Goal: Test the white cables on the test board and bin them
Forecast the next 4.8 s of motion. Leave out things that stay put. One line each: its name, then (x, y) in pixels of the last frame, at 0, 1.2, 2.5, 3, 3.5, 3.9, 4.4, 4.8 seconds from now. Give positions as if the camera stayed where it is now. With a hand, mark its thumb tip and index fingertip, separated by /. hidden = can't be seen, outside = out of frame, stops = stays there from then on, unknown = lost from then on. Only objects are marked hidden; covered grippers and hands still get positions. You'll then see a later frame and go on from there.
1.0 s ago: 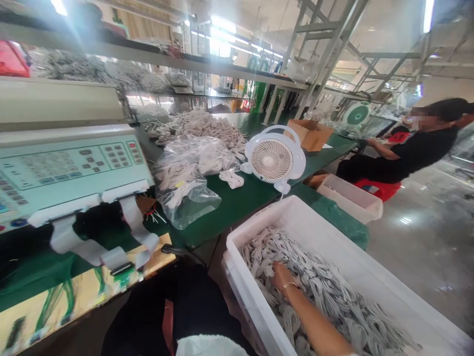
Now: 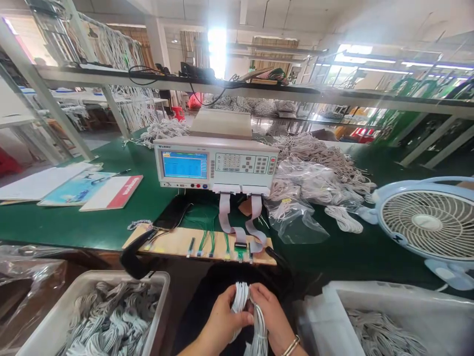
coiled white cable: (240, 305) (253, 288) (250, 276) (244, 283) hidden hidden hidden hidden
coiled white cable: (259, 332) (263, 309) hidden hidden (244, 291) (235, 298) (249, 307) (249, 317)
left hand: (256, 318)/(250, 294) (240, 269)/(237, 277) (238, 253)/(247, 264) (243, 272)/(247, 276) (205, 311)/(203, 320) (239, 281)/(246, 288) (260, 316)/(254, 285) (254, 292)/(252, 280)
right hand: (251, 284)/(250, 297) (254, 268)/(249, 265) unknown

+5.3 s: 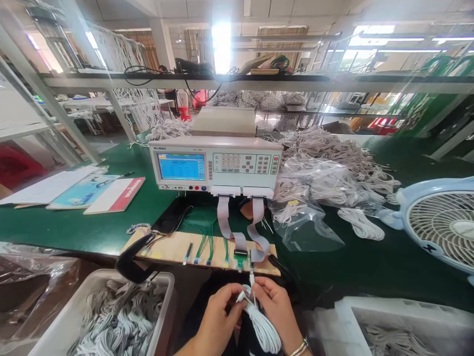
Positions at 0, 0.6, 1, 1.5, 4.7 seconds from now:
coiled white cable: (262, 325) (257, 313) (256, 313) (253, 314) hidden
left hand: (243, 300)/(247, 290) (240, 284)/(239, 289) (242, 278)/(240, 289) (240, 278)/(236, 290) unknown
right hand: (254, 283)/(249, 282) (252, 286)/(249, 282) (256, 292)/(253, 285) (257, 294)/(254, 287) outside

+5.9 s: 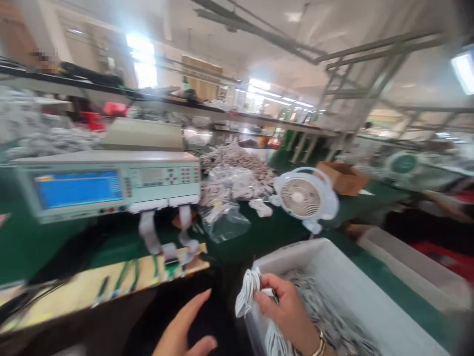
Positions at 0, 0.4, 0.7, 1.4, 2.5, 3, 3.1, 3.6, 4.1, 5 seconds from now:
coiled white cable: (247, 293) (175, 296) (184, 303) (177, 300) (176, 289) outside hidden hidden hidden hidden
coiled white cable: (276, 338) (202, 324) (200, 322) (194, 315) hidden hidden hidden (144, 330) (169, 328) (187, 305)
left hand: (213, 325)/(207, 296) (184, 301)/(183, 283) (185, 313)/(187, 289) (166, 281)/(165, 291) (166, 265)/(179, 270) outside/(130, 350) outside (153, 312)/(159, 315) (177, 305)/(180, 293) (168, 282)/(169, 289)
right hand: (256, 290)/(253, 293) (187, 281)/(183, 280) (185, 280)/(182, 282) (179, 276)/(178, 277) unknown

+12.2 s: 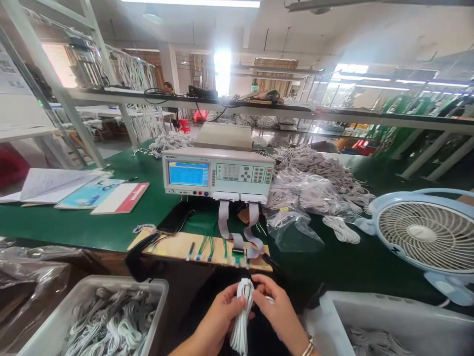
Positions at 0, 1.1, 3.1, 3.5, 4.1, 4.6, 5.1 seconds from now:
coiled white cable: (242, 314) (251, 301) (241, 283) hidden hidden hidden hidden
coiled white cable: hidden (264, 319) hidden (236, 329) (235, 305) (252, 302) (248, 294)
left hand: (246, 296)/(248, 284) (239, 274)/(237, 282) (234, 264)/(243, 271) (195, 322)/(188, 326) (235, 292)/(242, 295) (249, 303)/(245, 287) (236, 271)/(236, 279)
right hand: (257, 288)/(253, 285) (248, 275)/(248, 278) unknown

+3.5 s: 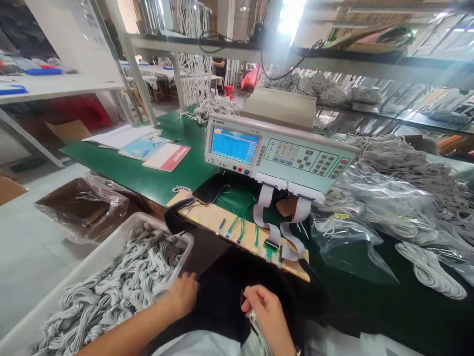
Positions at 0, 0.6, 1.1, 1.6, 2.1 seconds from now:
coiled white cable: (258, 331) (262, 306) (283, 315) (279, 304) (273, 299)
left hand: (217, 298)/(209, 299) (265, 296)/(271, 299) (283, 319)/(278, 296) (269, 272)/(267, 280) (270, 272)/(265, 279)
right hand: (247, 286)/(244, 300) (278, 297)/(278, 290) (289, 293)/(282, 286) (282, 279)/(276, 271) (284, 286)/(278, 277)

